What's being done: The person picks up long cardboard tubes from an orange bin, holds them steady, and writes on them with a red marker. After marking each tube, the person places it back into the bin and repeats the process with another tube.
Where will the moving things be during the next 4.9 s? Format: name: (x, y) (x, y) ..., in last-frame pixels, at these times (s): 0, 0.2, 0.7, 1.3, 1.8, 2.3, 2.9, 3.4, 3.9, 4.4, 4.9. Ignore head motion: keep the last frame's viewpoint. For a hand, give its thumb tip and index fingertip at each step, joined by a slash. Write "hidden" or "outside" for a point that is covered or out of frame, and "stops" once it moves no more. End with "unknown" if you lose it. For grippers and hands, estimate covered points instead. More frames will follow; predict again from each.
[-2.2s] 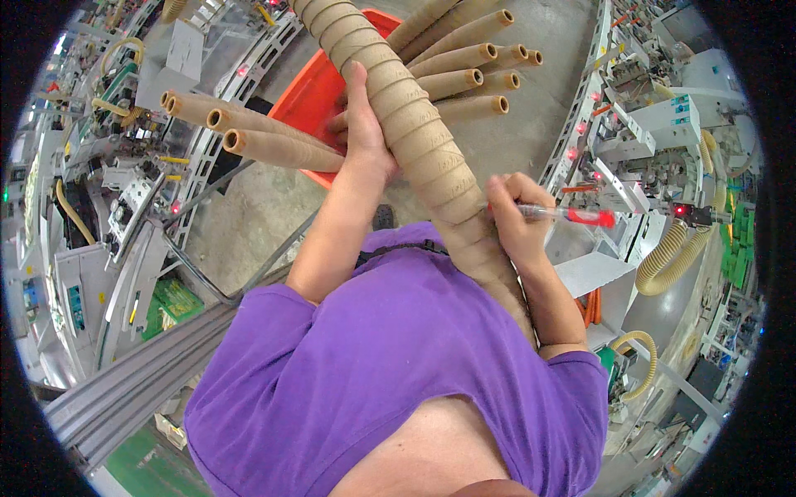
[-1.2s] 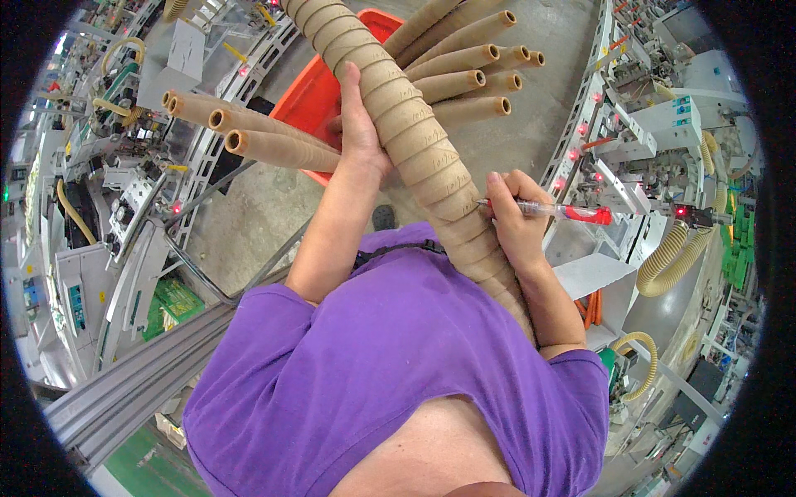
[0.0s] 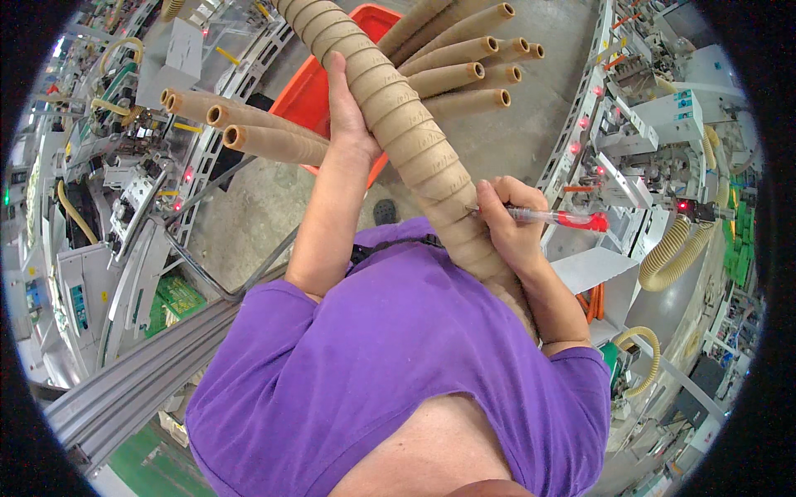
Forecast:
spiral-wrapped cardboard tube: (402, 124) (402, 123) (400, 123) (389, 105) (393, 91) (403, 106) (403, 107) (397, 103) (393, 105) stops
red marker pen: (547, 217) (553, 210) (554, 202) (549, 191) (561, 207) (553, 221) (559, 208) (559, 199) (567, 218) (556, 240) (559, 231)
left hand: (328, 54)/(387, 66) (328, 54)/(388, 66) (327, 52)/(388, 67) (324, 48)/(375, 51) (325, 31)/(379, 33) (328, 30)/(388, 42) (324, 32)/(388, 46) (320, 33)/(385, 46) (313, 35)/(381, 50) stops
right hand: (482, 184)/(492, 210) (489, 178)/(497, 208) (494, 173)/(501, 205) (486, 174)/(488, 191) (481, 183)/(493, 197) (482, 188)/(496, 212) (493, 177)/(504, 204) (497, 171)/(510, 200) (495, 190)/(507, 214) (489, 204)/(507, 230) (495, 198)/(512, 227)

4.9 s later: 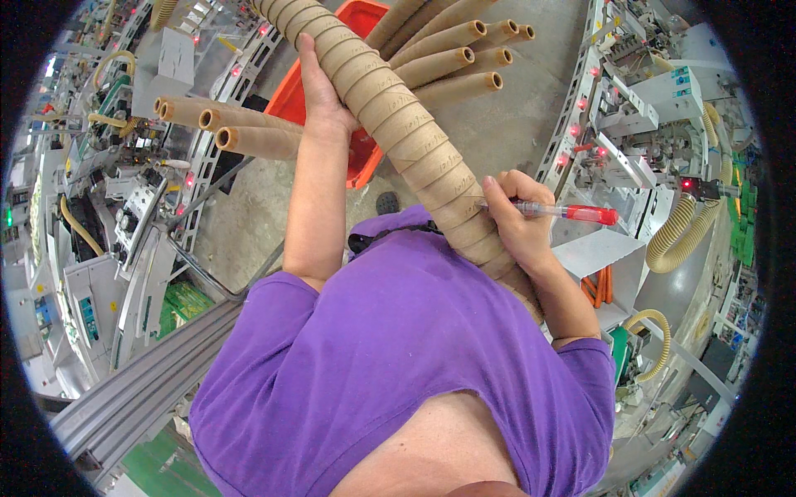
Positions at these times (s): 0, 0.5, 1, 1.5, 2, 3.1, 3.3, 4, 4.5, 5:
spiral-wrapped cardboard tube: (378, 99) (377, 98) (373, 99) (371, 101) (371, 101) (363, 102) stops
red marker pen: (557, 211) (558, 203) (557, 223) (561, 221) (561, 215) (560, 229) (561, 224) (563, 217) (560, 233) (562, 227)
left hand: (297, 36)/(359, 43) (297, 38)/(361, 45) (296, 38)/(351, 41) (296, 40)/(352, 45) (296, 40)/(353, 44) (292, 45)/(344, 47) stops
right hand: (488, 180)/(508, 209) (493, 175)/(510, 203) (486, 200)/(509, 224) (493, 195)/(511, 219) (498, 191)/(510, 216) (493, 208)/(510, 229) (496, 204)/(510, 226) (503, 195)/(516, 220) (494, 218)/(507, 235) (500, 211)/(512, 231)

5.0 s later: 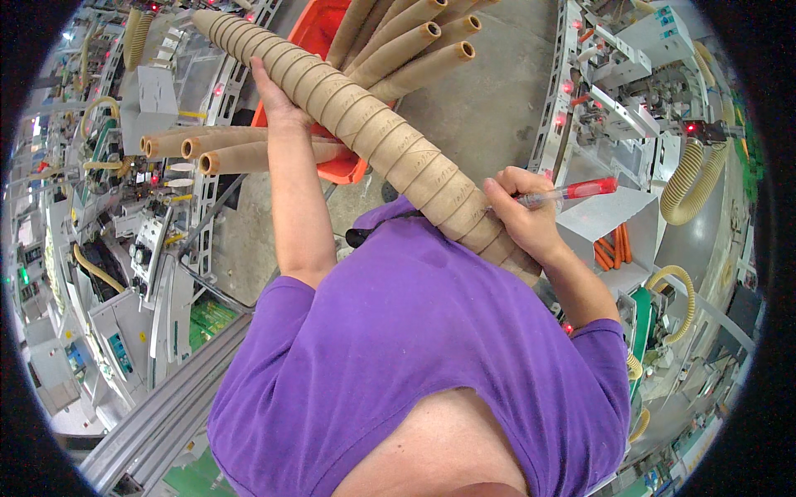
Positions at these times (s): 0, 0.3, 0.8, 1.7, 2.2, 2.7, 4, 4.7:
red marker pen: (556, 194) (557, 193) (559, 187) (567, 213) (569, 209) (574, 206) (574, 235) (578, 223)
right hand: (486, 186)/(503, 205) (486, 189)/(504, 208) (491, 179)/(514, 202) (499, 204)/(523, 224) (503, 198)/(525, 221) (509, 197)/(523, 222) (508, 224)/(527, 243) (514, 217)/(529, 238)

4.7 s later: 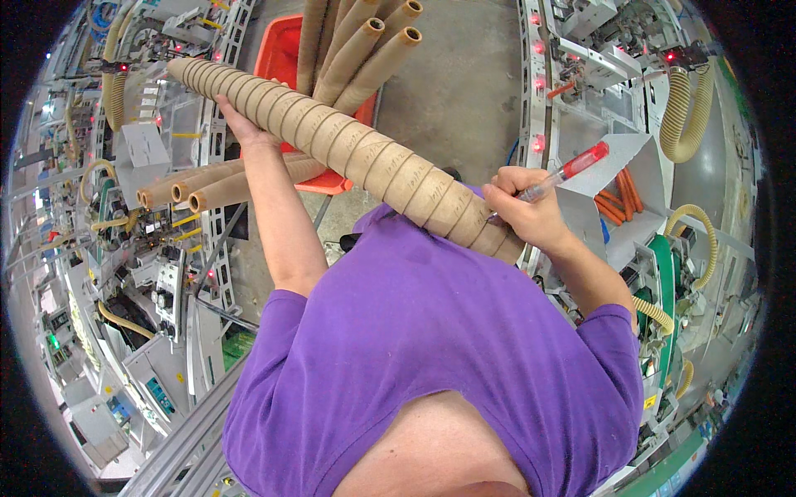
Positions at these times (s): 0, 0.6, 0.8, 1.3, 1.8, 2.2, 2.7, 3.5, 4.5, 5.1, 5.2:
spiral-wrapped cardboard tube: (289, 117) (287, 117) (288, 116) (288, 114) (286, 114) (286, 115) (289, 117) (287, 117) (286, 115) (238, 110) (210, 154)
red marker pen: (556, 178) (569, 186) (565, 207) (568, 198) (566, 192) (566, 182) (580, 216) (581, 208) (579, 199) (567, 187) (472, 147)
left hand: (213, 98)/(258, 77) (213, 99)/(258, 78) (212, 98)/(258, 77) (215, 96)/(260, 76) (214, 97)/(260, 77) (214, 99)/(261, 78) (218, 98)/(264, 80) (220, 100)/(263, 80) (215, 96)/(263, 79) (172, 128)/(202, 96) (176, 158)/(186, 143)
right hand: (484, 187)/(506, 205) (493, 188)/(515, 210) (490, 210)/(517, 226) (494, 204)/(521, 219) (495, 200)/(520, 215) (497, 192)/(521, 211) (508, 218)/(538, 231) (514, 212)/(538, 225) (515, 203)/(543, 217) (512, 141)/(500, 147) (415, 139)/(394, 153)

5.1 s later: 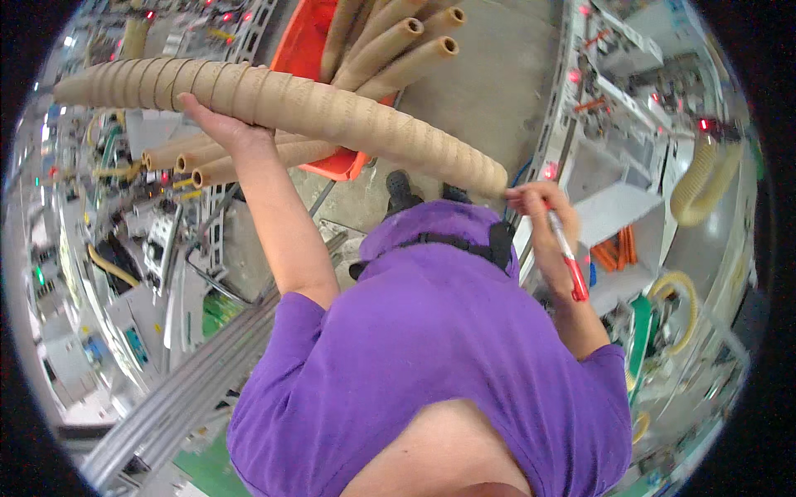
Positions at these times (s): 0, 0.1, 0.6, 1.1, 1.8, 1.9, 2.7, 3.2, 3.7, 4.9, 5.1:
spiral-wrapped cardboard tube: (255, 96) (219, 137) (254, 205) (293, 187) stops
spiral-wrapped cardboard tube: (369, 57) (369, 57) (369, 57) (369, 57) (350, 74) (340, 74) (319, 119) (448, 151) (430, 66) (474, 100) (474, 98)
red marker pen: (563, 248) (482, 185) (344, 162) (361, 158) (400, 67) (388, 77) (367, 145) (521, 133) (607, 165) outside outside
left hand: (183, 108)/(219, 74) (184, 143)/(197, 121) (286, 185)/(265, 191) (333, 158)/(310, 167) (336, 116)/(361, 129) (324, 111)/(354, 115) (341, 214)/(329, 191) (320, 227)/(293, 188) (284, 179)/(243, 169) (412, 108)/(488, 105) (412, 107)/(491, 106)
right hand: (523, 192)/(509, 192) (427, 166)/(404, 171) (316, 160)/(317, 168) (340, 155)/(343, 157) (375, 48)/(392, 40) (363, 61)/(378, 51) (348, 151)/(347, 127) (520, 91)/(499, 81) (589, 134)/(601, 89) outside/(430, 3) outside/(434, 3)

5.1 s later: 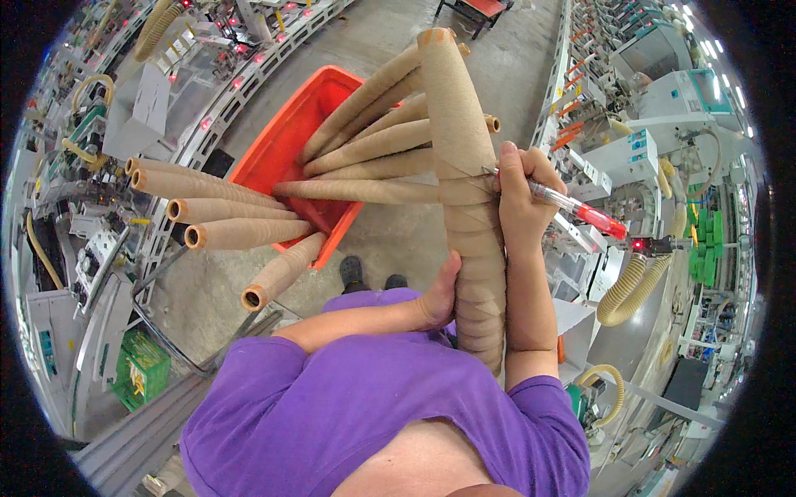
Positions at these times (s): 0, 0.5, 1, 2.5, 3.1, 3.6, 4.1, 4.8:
spiral-wrapped cardboard tube: (475, 236) (471, 236) (470, 237) (453, 236) (439, 239) stops
red marker pen: (566, 203) (569, 201) (569, 195) (559, 214) (553, 210) (550, 202) (551, 246) (548, 241)
left hand: (451, 246)/(499, 252) (447, 249)/(494, 251) (447, 251)/(493, 251) (424, 248)/(484, 248) (415, 250)/(475, 250) (410, 248)/(476, 248) unknown
right hand: (504, 147)/(511, 182) (512, 147)/(514, 183) (514, 147)/(515, 183) (508, 167)/(507, 200) (499, 166)/(501, 200) (499, 167)/(500, 198) (492, 198)/(498, 233) (497, 193)/(498, 226)

